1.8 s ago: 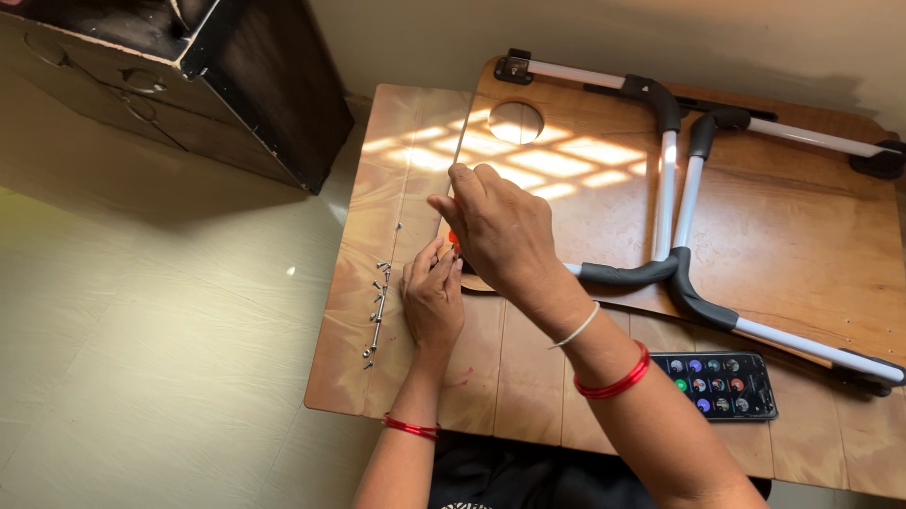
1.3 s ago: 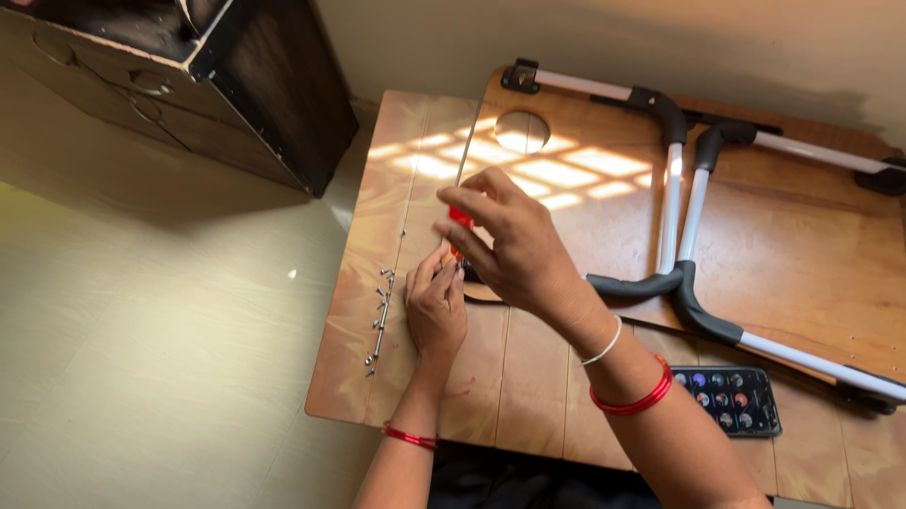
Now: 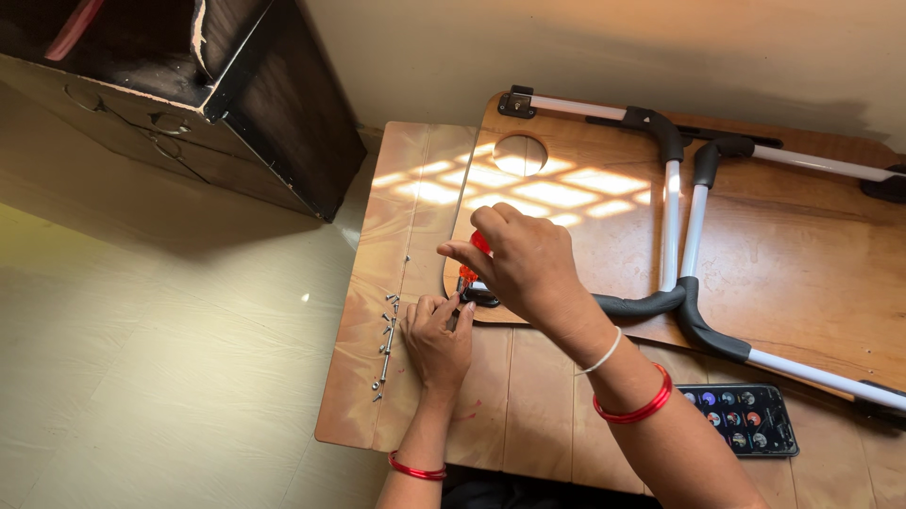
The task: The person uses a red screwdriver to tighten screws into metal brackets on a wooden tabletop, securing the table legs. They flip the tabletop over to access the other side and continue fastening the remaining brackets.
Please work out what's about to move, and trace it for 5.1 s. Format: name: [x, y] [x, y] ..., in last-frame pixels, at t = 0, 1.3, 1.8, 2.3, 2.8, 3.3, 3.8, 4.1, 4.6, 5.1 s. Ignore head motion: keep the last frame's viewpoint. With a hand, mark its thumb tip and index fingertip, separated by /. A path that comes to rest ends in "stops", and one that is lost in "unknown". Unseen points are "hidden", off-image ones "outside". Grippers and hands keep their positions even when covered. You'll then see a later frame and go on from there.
red screwdriver: [474, 257] [474, 268] [470, 278] [469, 267] [469, 257] [463, 249] [465, 262] [469, 274] [467, 272] [470, 253]
right hand: [450, 250]/[492, 240] [460, 236]/[490, 227] [438, 236]/[474, 213] [462, 253]/[451, 219] [437, 259]/[471, 234] [431, 246]/[477, 231] [432, 262]/[470, 243] [459, 251]/[464, 226] [453, 247]/[462, 230] [458, 240]/[467, 213]

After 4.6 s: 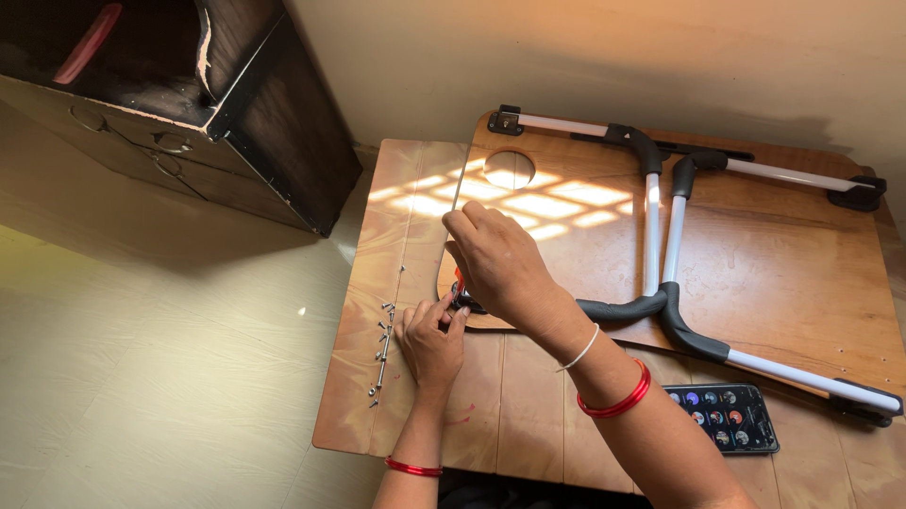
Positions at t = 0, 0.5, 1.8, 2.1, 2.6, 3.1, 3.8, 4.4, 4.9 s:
red screwdriver: [460, 273] [463, 255] [459, 270] [463, 257] [465, 276] [459, 273] [474, 254] stops
black smartphone: [719, 418] [719, 418] [719, 418] [719, 418] [719, 418] [736, 406] [665, 413] stops
left hand: [467, 312]/[453, 295] [466, 311]/[453, 294] [464, 310]/[453, 300] [467, 312]/[452, 296] [506, 328]/[491, 318] [527, 329]/[501, 312] [499, 326]/[449, 291] [507, 323]/[463, 287] [508, 323]/[461, 286]
right hand: [447, 249]/[456, 233] [452, 243]/[460, 217] [436, 244]/[457, 232] [449, 249]/[451, 235] [433, 253]/[461, 236] [434, 254]/[455, 236] [459, 238]/[474, 208] [456, 234]/[480, 214] [464, 230]/[475, 208]

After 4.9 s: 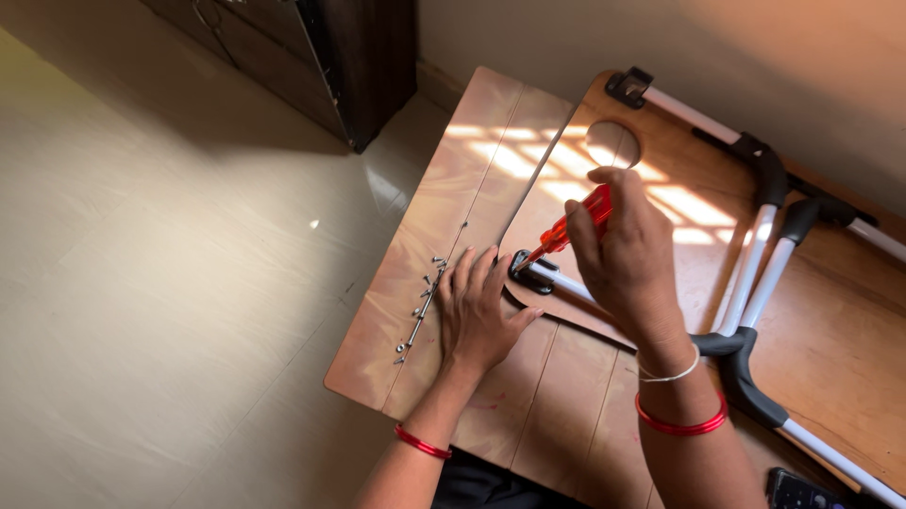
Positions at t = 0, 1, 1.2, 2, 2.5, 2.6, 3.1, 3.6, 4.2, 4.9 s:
right hand: [569, 203]/[592, 182] [556, 211]/[579, 183] [549, 218]/[577, 185] [563, 200]/[589, 179] [579, 204]/[604, 195] [589, 210]/[621, 215] [589, 209]/[619, 194] [582, 209]/[616, 219] [579, 198]/[608, 178] [574, 215]/[593, 189]

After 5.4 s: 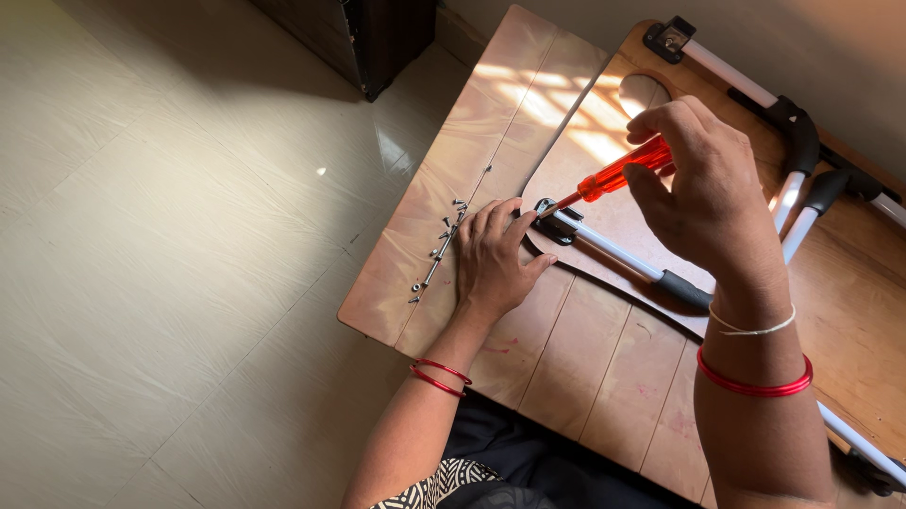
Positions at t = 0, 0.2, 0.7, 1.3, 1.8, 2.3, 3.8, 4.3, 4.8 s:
red screwdriver: [609, 177] [608, 192] [605, 185] [649, 177] [667, 191] [671, 231] [643, 204] [655, 211] [651, 212]
left hand: [552, 261]/[531, 214] [552, 261]/[531, 215] [552, 262]/[531, 216] [552, 261]/[534, 216] [553, 262]/[537, 214] [572, 264]/[538, 206] [627, 220]/[622, 189] [639, 227]/[623, 199] [625, 217]/[628, 192]
right hand: [624, 160]/[639, 133] [618, 154]/[646, 138] [609, 150]/[637, 143] [688, 139]/[696, 158] [714, 164]/[723, 172] [688, 205]/[709, 206] [663, 147]/[637, 177] [723, 103]/[671, 128] [707, 115]/[662, 148]

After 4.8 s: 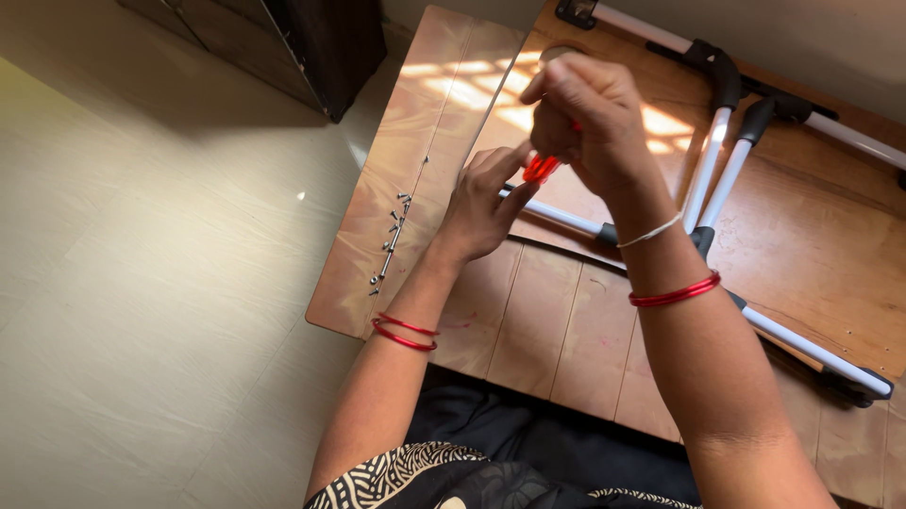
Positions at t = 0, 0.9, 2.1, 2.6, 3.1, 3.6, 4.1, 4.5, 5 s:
left hand: [539, 178]/[538, 155] [520, 228]/[503, 169] [472, 221]/[476, 209] [460, 215]/[509, 214] stops
right hand: [560, 66]/[537, 105] [561, 147]/[555, 141] [532, 163]/[544, 137] [544, 158]/[551, 129] [543, 152]/[562, 127] [547, 141]/[572, 118] [556, 136]/[592, 133] [541, 149]/[569, 122] [554, 152]/[563, 116]

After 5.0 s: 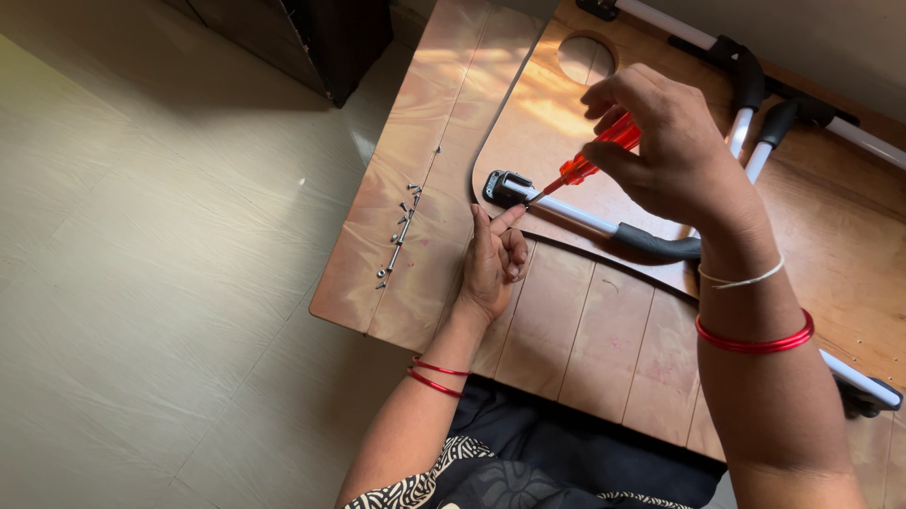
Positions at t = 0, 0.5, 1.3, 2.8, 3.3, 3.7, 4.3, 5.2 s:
red screwdriver: [586, 161] [588, 158] [585, 159] [556, 206] [549, 211] [534, 261] [515, 290] [510, 283]
right hand: [582, 146]/[593, 108] [592, 133]/[605, 82] [581, 125]/[615, 104] [602, 171]/[600, 184] [599, 190]/[597, 201] [558, 285]/[547, 264] [518, 286]/[495, 291] [525, 275]/[492, 282]

